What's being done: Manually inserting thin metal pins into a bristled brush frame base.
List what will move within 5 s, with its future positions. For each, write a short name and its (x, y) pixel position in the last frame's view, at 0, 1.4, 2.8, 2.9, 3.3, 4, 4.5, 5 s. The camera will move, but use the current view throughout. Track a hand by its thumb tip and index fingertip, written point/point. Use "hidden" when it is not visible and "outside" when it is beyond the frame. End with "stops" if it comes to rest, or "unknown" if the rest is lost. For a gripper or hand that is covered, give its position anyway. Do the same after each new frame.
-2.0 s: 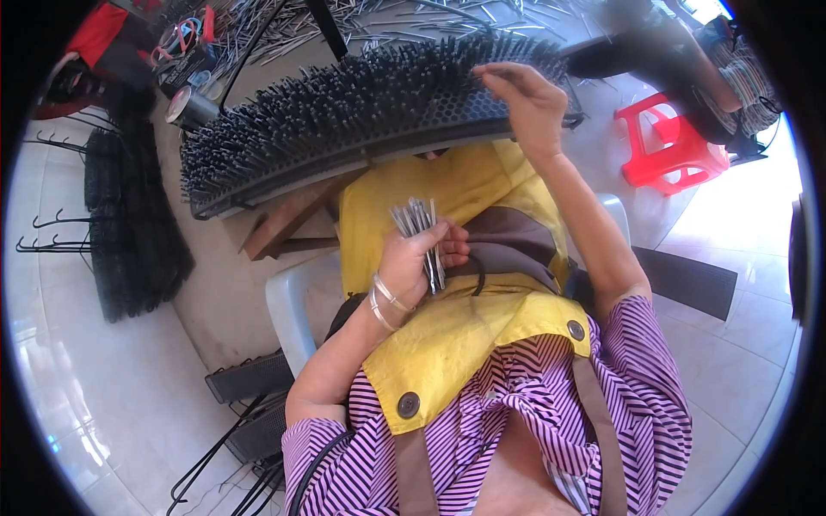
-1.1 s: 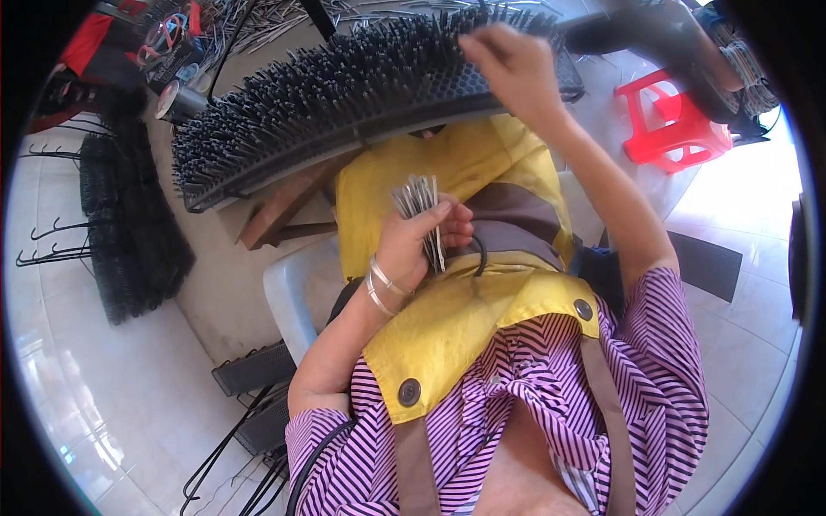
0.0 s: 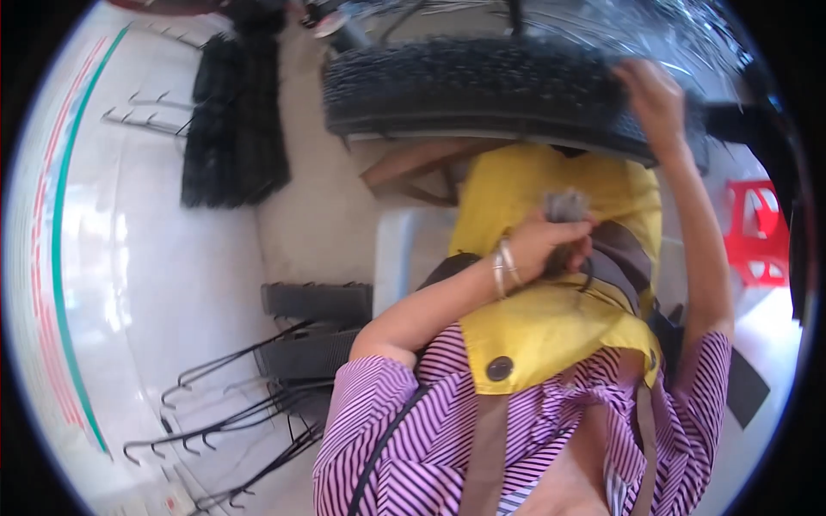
bundle of thin metal pins: (563, 226) (551, 230) (543, 230) (545, 228) (542, 227) (543, 226) (545, 229) (541, 219)
small bunch of metal pins: hidden hidden (634, 160) (647, 120) (642, 109) (644, 112) hidden hidden
left hand: (585, 225)/(591, 223) (572, 228)/(574, 223) (564, 218)/(571, 220) stops
right hand: (622, 71)/(627, 64) (610, 63)/(617, 59) (666, 143)/(653, 144) (679, 119)/(670, 116) (675, 106)/(670, 105) (654, 114)/(655, 106) (631, 77)/(636, 84) (613, 67)/(616, 64)

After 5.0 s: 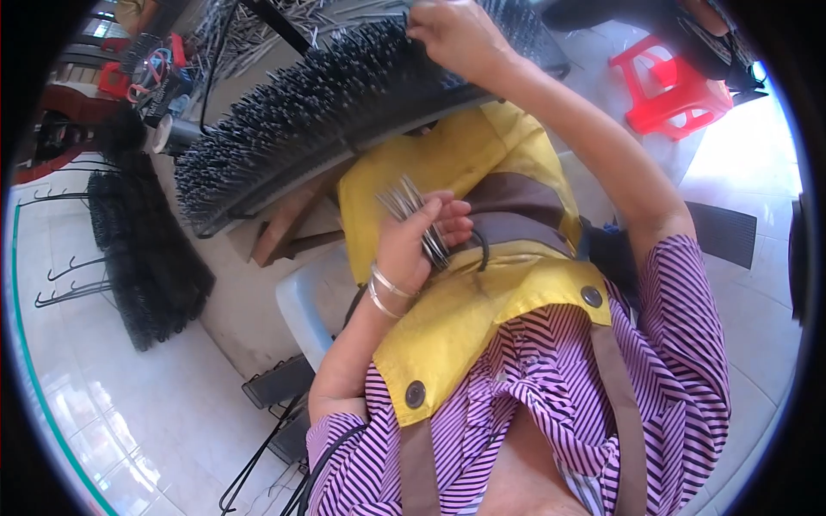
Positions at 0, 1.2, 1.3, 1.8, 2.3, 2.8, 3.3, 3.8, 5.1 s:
bundle of thin metal pins: (417, 221) (425, 227) (425, 226) (425, 226) (426, 227) (427, 228) (432, 231) (427, 232) (417, 228)
small bunch of metal pins: hidden hidden hidden hidden hidden hidden hidden (449, 198) (429, 39)
right hand: (417, 31)/(420, 25) (421, 51)/(429, 44) (425, 60)/(431, 54) (433, 57)/(436, 52) (423, 47)/(429, 44) (413, 71)/(426, 61) (434, 192)/(434, 191) (444, 184)/(444, 181) (439, 22)/(439, 14)

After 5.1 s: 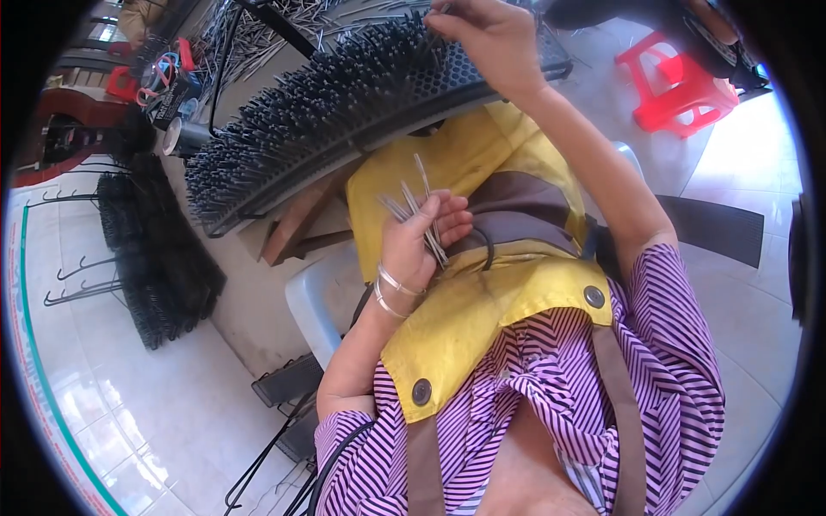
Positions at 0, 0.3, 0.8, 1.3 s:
right hand: (436, 17)/(436, 9) (424, 38)/(427, 28) (398, 47)/(405, 41) (442, 183)/(436, 163)

